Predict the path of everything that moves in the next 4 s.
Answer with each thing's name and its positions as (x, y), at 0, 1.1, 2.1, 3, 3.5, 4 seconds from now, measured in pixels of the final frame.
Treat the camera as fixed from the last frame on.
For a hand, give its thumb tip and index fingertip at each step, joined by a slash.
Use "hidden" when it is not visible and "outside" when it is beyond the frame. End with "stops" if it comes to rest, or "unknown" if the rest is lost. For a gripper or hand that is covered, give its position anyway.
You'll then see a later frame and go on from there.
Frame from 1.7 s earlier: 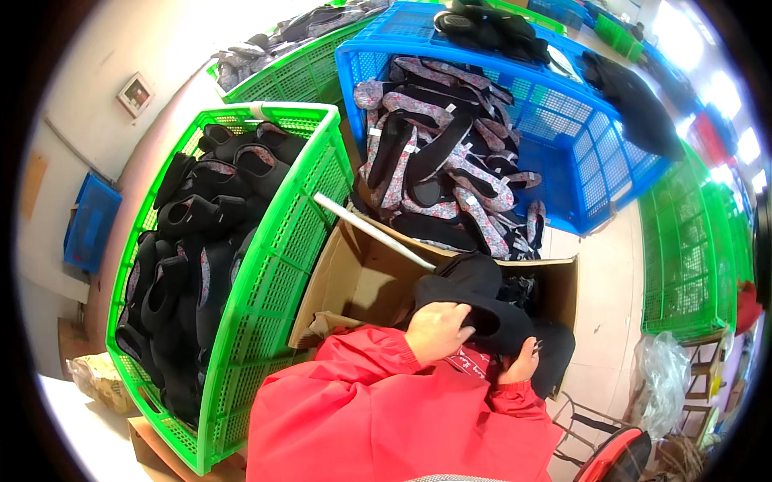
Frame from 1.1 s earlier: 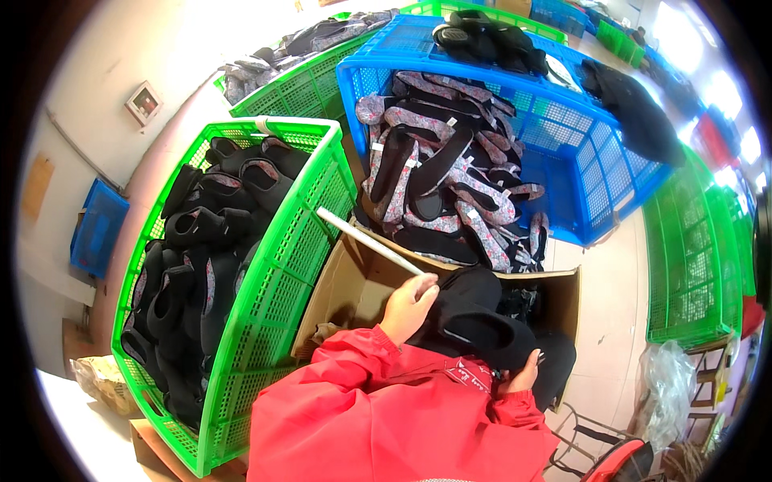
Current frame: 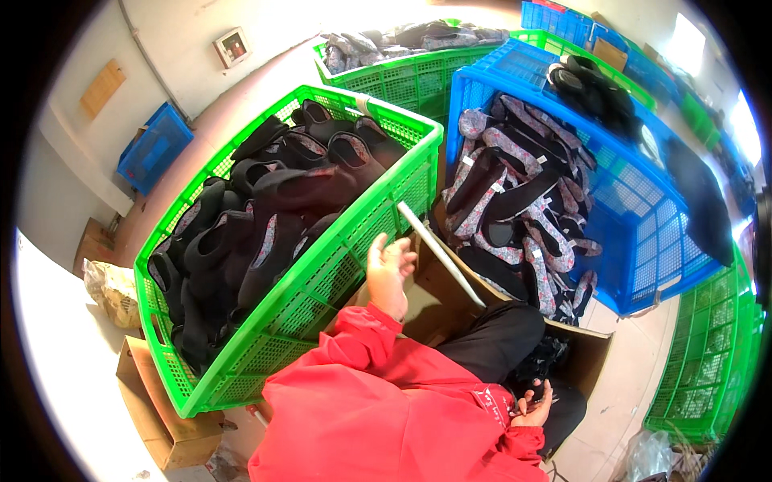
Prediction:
floral-lined shoe with black sole: (479, 205) (479, 205) (466, 181) (424, 287) (420, 285) (415, 275)
left hand: (397, 245)/(387, 236) (467, 255)/(459, 236) (455, 216)/(447, 211) (382, 300)/(391, 303) (384, 297)/(390, 297) (383, 298)/(388, 297)
right hand: (552, 388)/(549, 381) (541, 388)/(538, 381) (525, 379)/(523, 371) stops

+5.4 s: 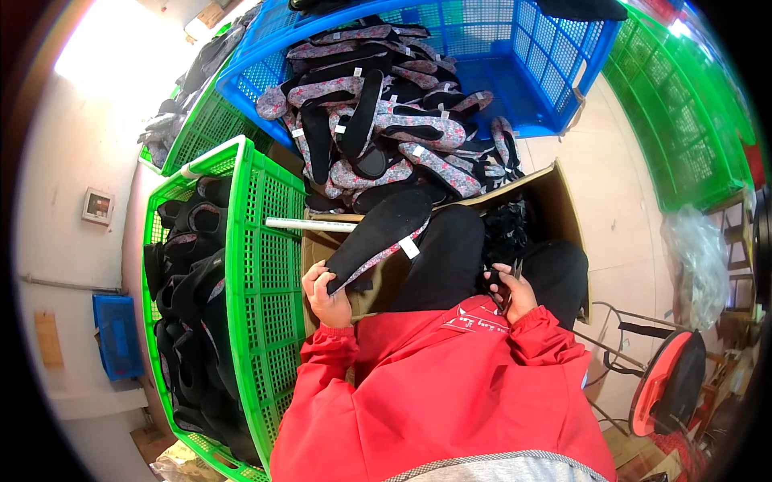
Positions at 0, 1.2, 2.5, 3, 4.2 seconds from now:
floral-lined shoe with black sole: (379, 237) (377, 239) (348, 258) (345, 253) (345, 259)
left hand: (340, 276)/(332, 275) (340, 278)/(332, 275) (330, 299)/(329, 292) (332, 298)/(333, 294) (328, 306)/(328, 302)

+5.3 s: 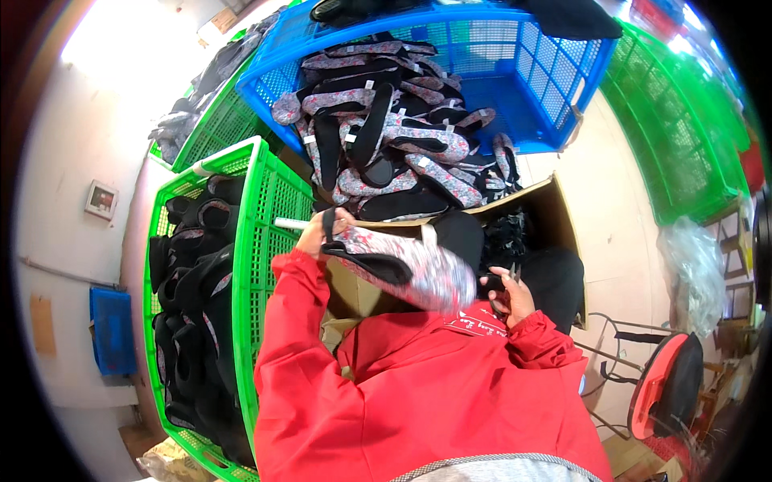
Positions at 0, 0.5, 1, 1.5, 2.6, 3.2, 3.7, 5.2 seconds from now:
floral-lined shoe with black sole: (401, 265) (468, 289) (445, 285) (448, 300) stops
small thread snips: (511, 278) (504, 278) (485, 284) (490, 285) (501, 280) stops
left hand: (345, 220)/(349, 225) (460, 200)/(466, 203) (473, 243)/(477, 225) (466, 256)/(476, 245) stops
right hand: (505, 275)/(495, 269) (486, 279)/(481, 273) (464, 285)/(467, 284) (480, 283)/(477, 283) (493, 278)/(490, 274) stops

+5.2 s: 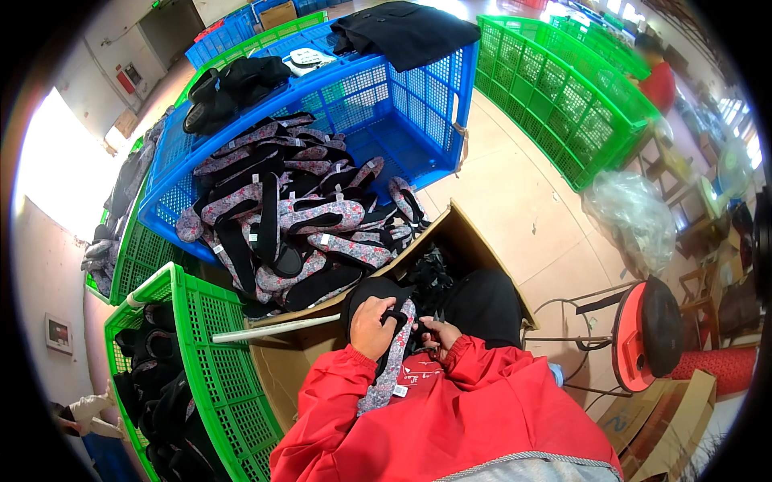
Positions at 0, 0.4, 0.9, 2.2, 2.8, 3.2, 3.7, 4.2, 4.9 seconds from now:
floral-lined shoe with black sole: (391, 355) (391, 355) (381, 356) (383, 383) (373, 391) (365, 391) (365, 380) stops
small thread snips: (435, 321) (436, 320) (449, 285) (438, 306) (431, 304) (437, 300) (448, 306) (396, 335) (396, 331)
left hand: (390, 318)/(393, 303) (390, 318)/(393, 303) (369, 327)/(355, 303) (404, 324)/(403, 311) (403, 334)/(395, 328) (404, 337)/(390, 332) (385, 322)/(375, 332) (385, 316)/(385, 327) (390, 315)/(384, 328)
right hand: (427, 324)/(423, 319) (428, 323)/(424, 320) (435, 289)/(443, 265) (424, 311)/(420, 307) (413, 309)/(417, 310) (416, 304)/(432, 311) (441, 304)/(421, 307) (410, 342)/(402, 345) (402, 332)/(402, 337)

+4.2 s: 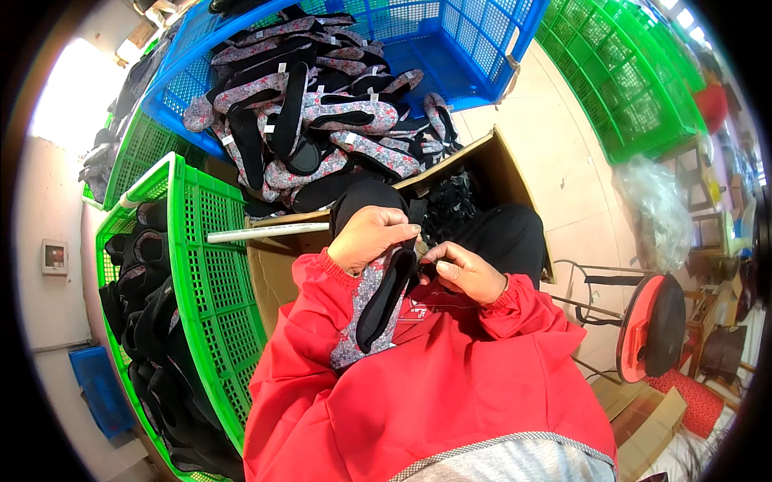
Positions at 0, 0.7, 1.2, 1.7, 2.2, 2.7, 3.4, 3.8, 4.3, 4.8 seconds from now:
small thread snips: (425, 253) (424, 249) (422, 247) (423, 246) (424, 246) (424, 246) (428, 259) (427, 263) (425, 265) (419, 273)
left hand: (415, 229)/(412, 242) (422, 230)/(411, 243) (424, 231)/(413, 243) (423, 230)/(417, 242) (423, 231)/(417, 243) (424, 230)/(415, 243) (428, 202)/(422, 211) (416, 202)/(418, 191) (403, 268)/(415, 256) (402, 262)/(404, 255)
right hand: (440, 265)/(427, 267) (432, 251)/(429, 258) (429, 247)/(428, 255) (429, 247)/(430, 254) (428, 246)/(432, 254) (428, 247)/(431, 254) (443, 258)/(422, 260) (440, 261)/(419, 263) (438, 262)/(418, 262) (424, 280)/(417, 267)

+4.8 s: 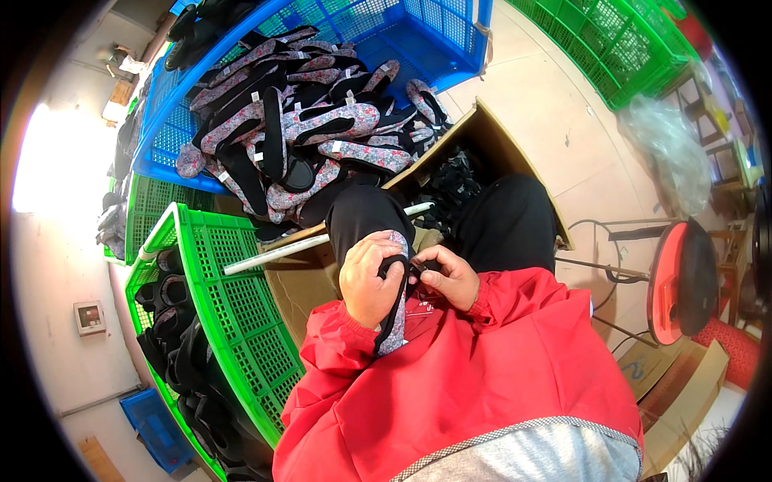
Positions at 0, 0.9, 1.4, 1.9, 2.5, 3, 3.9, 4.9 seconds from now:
floral-lined shoe with black sole: (392, 307) (393, 307) (393, 306) (394, 288) (400, 284) (412, 293) (387, 332) (387, 314)
left hand: (397, 261)/(396, 254) (395, 261)/(394, 254) (395, 259)/(395, 252) (386, 270)/(379, 238) (388, 258)/(386, 231) (393, 256)/(394, 230) (379, 312)/(381, 305) (365, 299)/(382, 278)
right hand: (423, 274)/(416, 262) (418, 273)/(413, 270) (428, 257)/(421, 250) (394, 271)/(406, 234) (405, 259)/(408, 221) (420, 251)/(413, 231) (417, 300)/(398, 294) (385, 291)/(371, 286)

